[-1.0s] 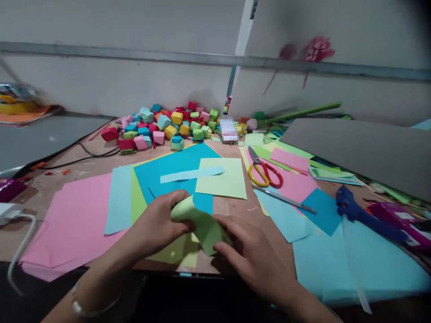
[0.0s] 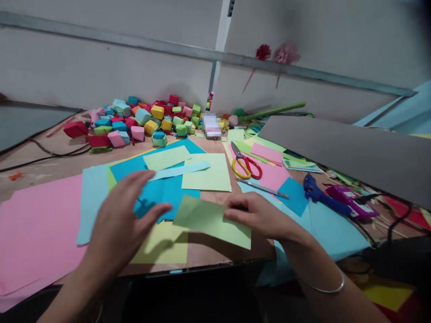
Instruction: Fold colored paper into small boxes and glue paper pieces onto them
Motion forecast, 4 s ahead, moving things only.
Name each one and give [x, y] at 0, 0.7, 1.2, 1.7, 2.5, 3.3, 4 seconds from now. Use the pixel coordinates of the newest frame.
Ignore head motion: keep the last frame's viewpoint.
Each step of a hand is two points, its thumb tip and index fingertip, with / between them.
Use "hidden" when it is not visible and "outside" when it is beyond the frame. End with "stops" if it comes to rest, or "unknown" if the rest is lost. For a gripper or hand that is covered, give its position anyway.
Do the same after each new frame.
wide light green paper piece: [213, 222] [205, 240] [207, 242] [206, 243] [207, 243] [210, 244] [216, 240]
left hand: [167, 198]/[156, 175] [182, 230]/[185, 237] [178, 249]/[186, 253] [182, 249]/[191, 256] [185, 254]/[195, 255] [214, 295]/[209, 241] [207, 266]/[219, 235]
right hand: [224, 214]/[230, 222] [230, 221]/[226, 228] [233, 230]/[227, 234] [233, 237]/[223, 236] [232, 242]/[231, 247] [238, 254]/[224, 238] [241, 250]/[232, 234]

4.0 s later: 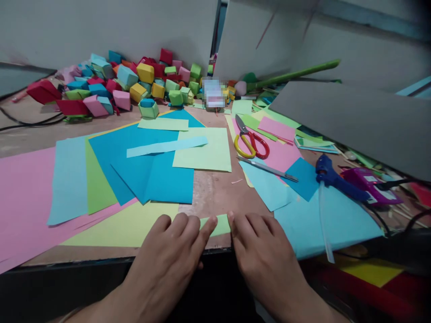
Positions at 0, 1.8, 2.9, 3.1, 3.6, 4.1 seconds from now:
wide light green paper piece: [207, 224] [212, 238] [201, 204] [197, 187] [219, 217] [214, 213]
left hand: [196, 250]/[211, 219] [181, 236]/[177, 246] [216, 197]/[214, 183] [213, 195]/[215, 195] [219, 234]/[219, 197] [199, 222]/[202, 222]
right hand: [235, 236]/[227, 219] [253, 233]/[240, 241] [212, 220]/[211, 213] [231, 219]/[224, 213] [258, 211]/[249, 215] [252, 220]/[241, 227]

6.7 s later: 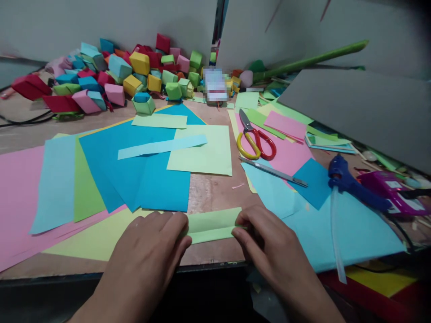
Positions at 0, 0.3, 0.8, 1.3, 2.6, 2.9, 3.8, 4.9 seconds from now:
wide light green paper piece: [205, 226] [206, 225] [210, 224] [212, 224] [206, 228] [233, 216] [222, 234] [219, 224]
left hand: [182, 234]/[176, 245] [194, 239]/[197, 240] [207, 252]/[219, 238] [203, 251]/[219, 239] [193, 261]/[204, 251] [210, 252]/[215, 249] [217, 258]/[207, 251] [202, 227]/[195, 238]
right hand: [238, 227]/[241, 235] [241, 223]/[239, 232] [237, 238]/[223, 231] [263, 243]/[241, 226] [248, 242]/[240, 239] [261, 251]/[252, 249] [255, 239]/[244, 235] [240, 224]/[246, 235]

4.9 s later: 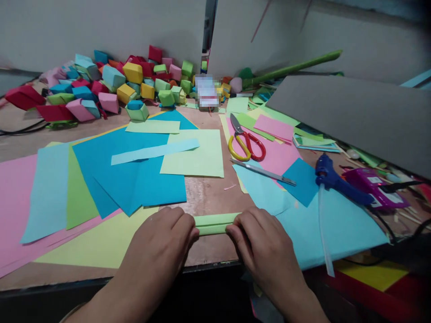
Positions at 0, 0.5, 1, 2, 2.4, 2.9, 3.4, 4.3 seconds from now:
left hand: [195, 228]/[188, 240] [192, 225]/[187, 237] [192, 223]/[188, 235] [209, 240]/[218, 231] [193, 245]/[213, 233] [162, 251]/[191, 233] [135, 263]/[166, 241] [192, 233]/[193, 241]
right hand: [232, 224]/[238, 235] [231, 222]/[237, 233] [244, 221]/[244, 228] [248, 237]/[243, 229] [248, 238]/[242, 229] [247, 239]/[243, 232] [246, 239]/[242, 232] [236, 227]/[233, 236]

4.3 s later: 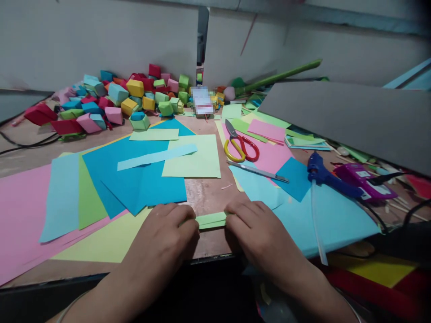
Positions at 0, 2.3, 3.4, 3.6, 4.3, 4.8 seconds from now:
wide light green paper piece: [211, 220] [198, 258] [204, 234] [205, 236] [206, 225] [210, 235]
left hand: [193, 229]/[194, 237] [181, 201]/[187, 212] [198, 236]/[202, 227] [192, 229]/[201, 230] [169, 235]/[181, 222] [187, 231]/[188, 236]
right hand: [233, 220]/[231, 230] [245, 269]/[212, 240] [216, 241]/[220, 263] [216, 243]/[220, 265] [217, 232]/[216, 228] [219, 239]/[227, 245]

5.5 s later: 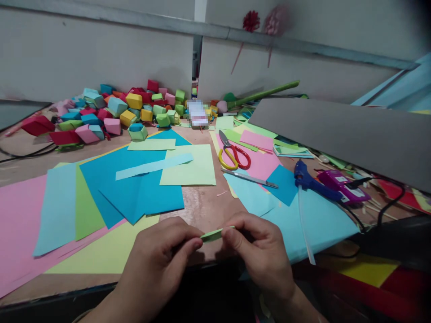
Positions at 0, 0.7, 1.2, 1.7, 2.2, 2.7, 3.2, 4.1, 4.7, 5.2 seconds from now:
wide light green paper piece: [212, 235] [212, 236] [212, 238] [198, 217] [199, 213] [197, 215] [196, 216] [190, 221] [196, 223] [203, 228]
silver craft knife: [251, 179] [251, 179] [251, 179] [244, 177] [224, 233] [215, 227] [214, 230] [210, 224] [210, 227] [215, 227]
left hand: [199, 238]/[205, 246] [204, 242]/[205, 256] [214, 245]/[213, 260] [208, 221]/[206, 227] [200, 220]/[206, 227] [195, 223]/[208, 214] [193, 223]/[207, 222] [198, 224]/[201, 240] [199, 222]/[204, 240] [201, 231]/[210, 233]
right hand: [221, 226]/[221, 237] [223, 216]/[227, 234] [227, 227]/[222, 241] [251, 177]/[246, 178] [228, 233]/[216, 222] [211, 228]/[199, 209] [208, 229]/[198, 209] [219, 233]/[200, 211] [206, 232]/[195, 221] [207, 222]/[208, 230]

